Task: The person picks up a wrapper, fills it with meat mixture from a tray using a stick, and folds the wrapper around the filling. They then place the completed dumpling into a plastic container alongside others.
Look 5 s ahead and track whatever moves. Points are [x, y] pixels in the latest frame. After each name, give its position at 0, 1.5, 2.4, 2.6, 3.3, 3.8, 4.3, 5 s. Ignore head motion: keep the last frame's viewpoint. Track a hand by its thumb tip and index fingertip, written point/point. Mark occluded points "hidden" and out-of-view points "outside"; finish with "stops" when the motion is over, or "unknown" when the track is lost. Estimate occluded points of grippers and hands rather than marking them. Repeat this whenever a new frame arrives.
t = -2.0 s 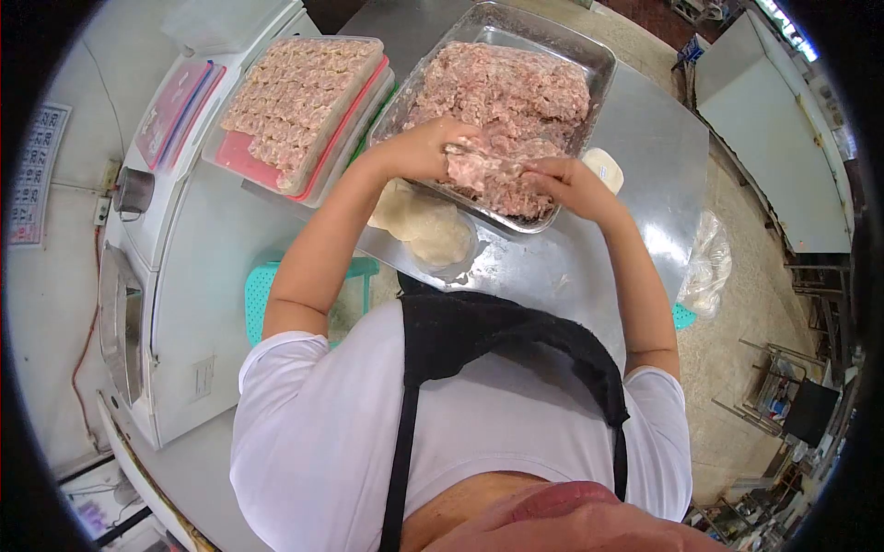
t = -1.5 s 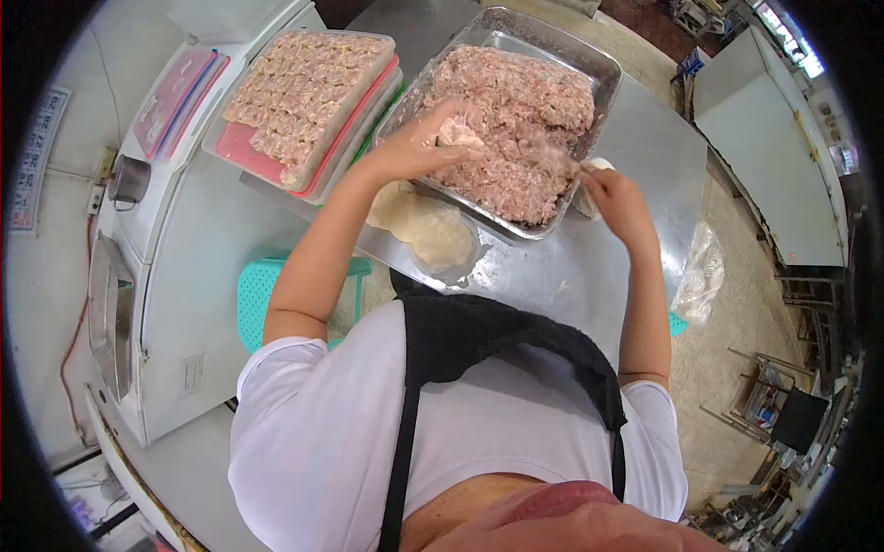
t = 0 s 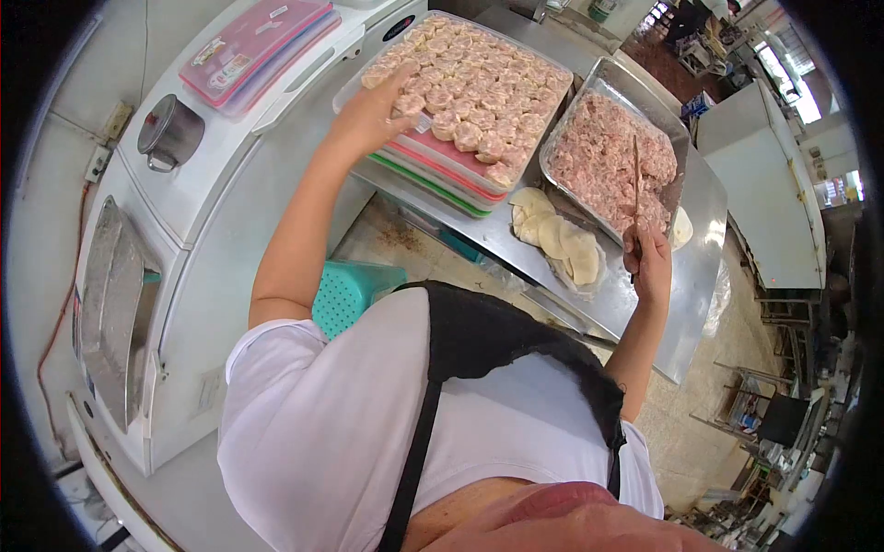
flat wooden filling stick: [637, 186] [631, 227] [605, 194] [598, 186] [641, 217] [639, 198] [685, 200] [662, 213]
meat dumpling in round wrapper: hidden [601, 257] [591, 217] [600, 212] [583, 162] [600, 170] [644, 163] [648, 198]
left hand: [414, 120]/[404, 71] [604, 250]/[602, 245] [594, 203]/[596, 208] [604, 213]/[599, 210] [581, 142]/[590, 143] [586, 123]/[612, 141] [647, 134]/[649, 140] [644, 214]/[655, 203]
right hand: [641, 216]/[626, 214] [641, 230]/[644, 232] [602, 192]/[605, 196] [613, 192]/[609, 207] [638, 221]/[633, 231] [659, 230]/[658, 226] [697, 222]/[690, 217] [676, 226]/[672, 225]

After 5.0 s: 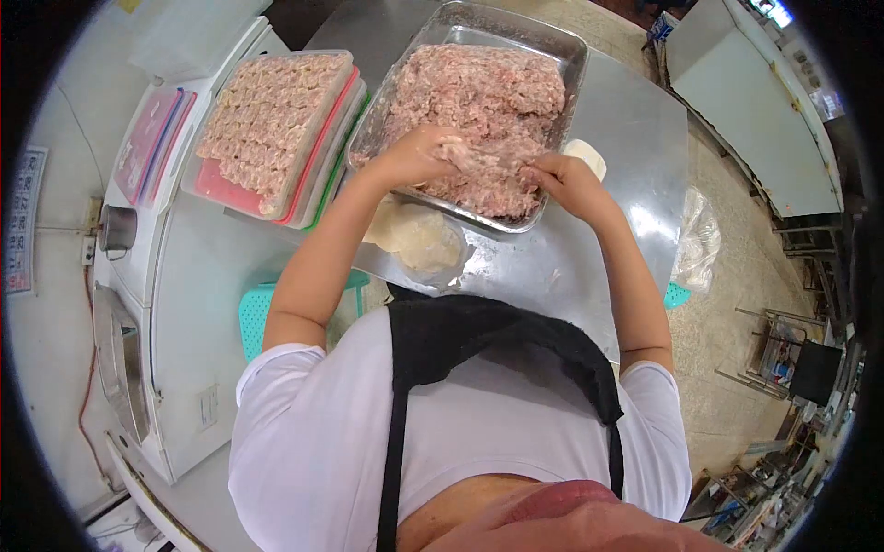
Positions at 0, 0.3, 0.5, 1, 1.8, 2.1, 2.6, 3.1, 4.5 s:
flat wooden filling stick: [500, 161] [518, 147] [531, 139] [470, 160] [335, 197] [331, 191] [458, 148] [476, 144] [406, 146]
meat dumpling in round wrapper: [456, 153] [440, 146] [443, 140] [420, 148] [188, 174] [215, 172] hidden hidden hidden
meat dumpling in round wrapper: [422, 166] [422, 166] [422, 166] [422, 166] [422, 166] [422, 166] [422, 166] [411, 153] [371, 232]
left hand: [456, 175]/[471, 155] [455, 156]/[449, 141] [463, 154]/[464, 113] [438, 172]/[436, 139] [194, 182]/[183, 155] [218, 173]/[202, 135] [262, 196]/[265, 168] [388, 147]/[381, 146] [343, 201]/[369, 197]
right hand: [527, 173]/[529, 172] [546, 167]/[546, 164] [568, 161]/[571, 155] [519, 193]/[525, 181] [340, 225]/[344, 224] [341, 232]/[346, 229] [486, 161]/[497, 183] [506, 148]/[516, 152] [413, 147]/[429, 158]

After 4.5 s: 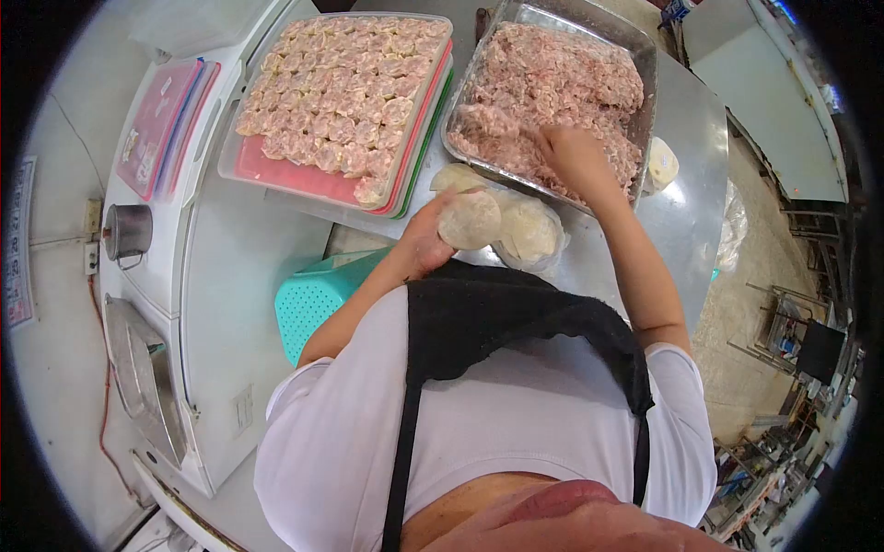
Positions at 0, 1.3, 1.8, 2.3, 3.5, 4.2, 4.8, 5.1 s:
flat wooden filling stick: [522, 132] [597, 145] [625, 164] [592, 145] [448, 158] [525, 143] [627, 134] [617, 161]
meat dumpling in round wrapper: [470, 219] [546, 110] [574, 135] [533, 133] [301, 134] [261, 130] hidden hidden
left hand: [452, 187]/[479, 184] [528, 66]/[559, 78] [603, 173]/[618, 139] [563, 155]/[551, 122] [305, 167]/[303, 135] [266, 139]/[246, 96] [526, 242]/[539, 222] [522, 217]/[522, 203]
right hand: [535, 136]/[545, 147] [636, 177]/[633, 164] [655, 186]/[645, 184] [629, 169]/[622, 158] [487, 195]/[498, 186] [543, 187]/[532, 202] [646, 141]/[652, 145] [642, 176]/[643, 177]

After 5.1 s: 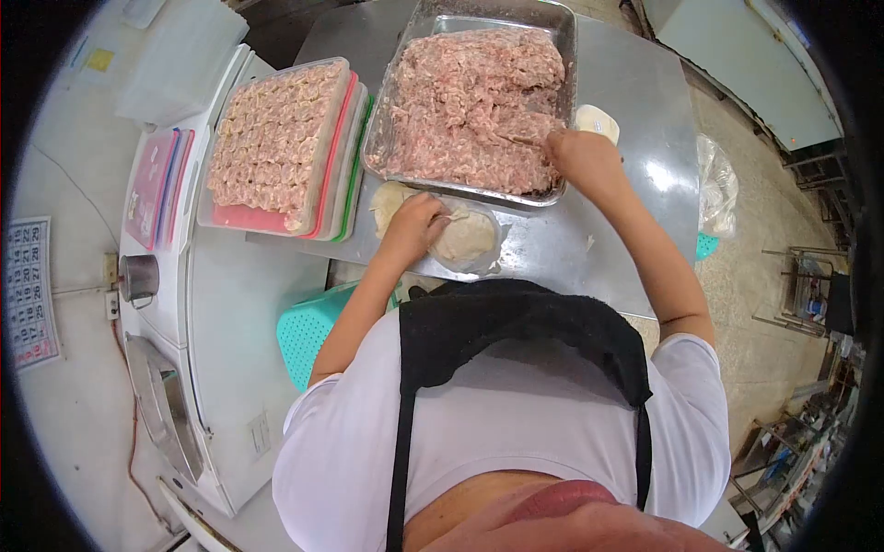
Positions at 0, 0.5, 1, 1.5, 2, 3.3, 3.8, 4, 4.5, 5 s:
flat wooden filling stick: [529, 139] [518, 127] [522, 171] [449, 176] [449, 117] [487, 137] [532, 119] [485, 135] [517, 96] [507, 126]
meat dumpling in round wrapper: [449, 221] [426, 210] [422, 208] [405, 201] [416, 101] [436, 132] [434, 119] [451, 126] [423, 97] [452, 130]
left hand: [444, 218]/[443, 205] [406, 182]/[424, 181] [422, 203]/[434, 204] [411, 189]/[421, 188] [356, 77]/[408, 66] [450, 153]/[456, 131] [462, 134]/[452, 95] [476, 143]/[476, 107] [417, 84]/[445, 74] [472, 132]/[466, 80]
right hand: [559, 146]/[564, 148] [544, 123]/[551, 126] [532, 175]/[546, 176] [454, 173]/[476, 179] [473, 127]/[489, 131] [523, 142]/[522, 134] [577, 129]/[571, 130] [538, 152]/[536, 150] [543, 123]/[539, 117] [565, 130]/[555, 125]

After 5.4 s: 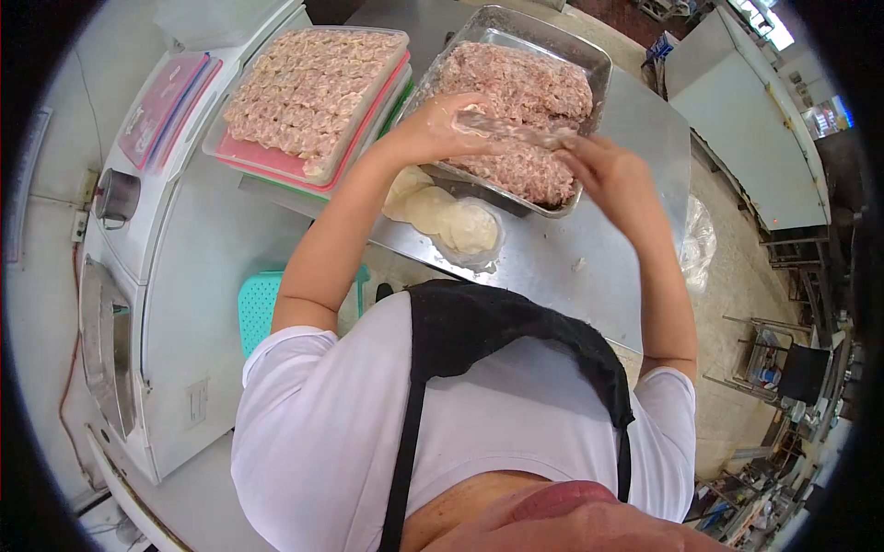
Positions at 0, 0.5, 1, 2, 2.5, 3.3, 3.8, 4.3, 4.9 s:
flat wooden filling stick: [511, 131] [401, 133] [412, 146] [421, 154] [424, 104] [453, 118] [466, 124] [444, 130] [479, 95]
meat dumpling in round wrapper: [472, 123] [283, 120] [219, 120] hidden hidden hidden hidden hidden hidden
meat dumpling in round wrapper: hidden hidden hidden hidden hidden [473, 223] [446, 176] [410, 183] [438, 99]
left hand: [484, 143]/[487, 111] [295, 144]/[297, 109] [221, 126]/[209, 92] [225, 128]/[223, 106] [395, 137]/[430, 95] [480, 234]/[484, 219] [435, 159]/[448, 163] [413, 183]/[424, 169] [416, 73]/[442, 76]
right hand: [567, 157]/[566, 140] [433, 157]/[448, 157] [427, 182]/[430, 182] [432, 187]/[429, 192] [461, 148]/[472, 147] [506, 122]/[505, 124] [487, 125]/[490, 129] [463, 138]/[466, 140] [496, 111]/[499, 135]

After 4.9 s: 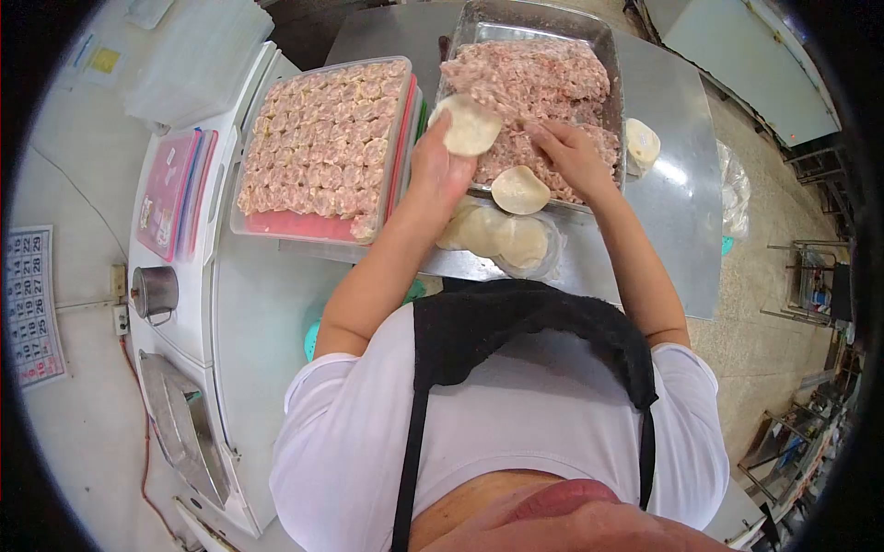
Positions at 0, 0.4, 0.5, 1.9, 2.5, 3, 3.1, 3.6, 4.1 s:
flat wooden filling stick: [508, 112] [550, 128] [554, 130] [566, 119] [549, 138] [578, 133] [591, 116] [583, 128] [599, 124]
meat dumpling in round wrapper: [467, 126] [494, 122] [500, 120] [474, 87] [530, 120] [530, 127] [518, 114] [552, 121] [521, 132]
left hand: [436, 104]/[462, 98] [436, 98]/[488, 87] [450, 91]/[498, 86] [511, 94]/[493, 83] [540, 139]/[544, 99] [543, 139]/[537, 119] [545, 130]/[529, 110] [568, 137]/[562, 109] [537, 154]/[528, 114]
right hand: [532, 127]/[539, 149] [589, 145]/[593, 142] [587, 147]/[590, 142] [596, 126]/[605, 129] [595, 155]/[589, 149] [615, 143]/[614, 138] [622, 129]/[619, 117] [628, 150]/[620, 147] [653, 147]/[643, 141]

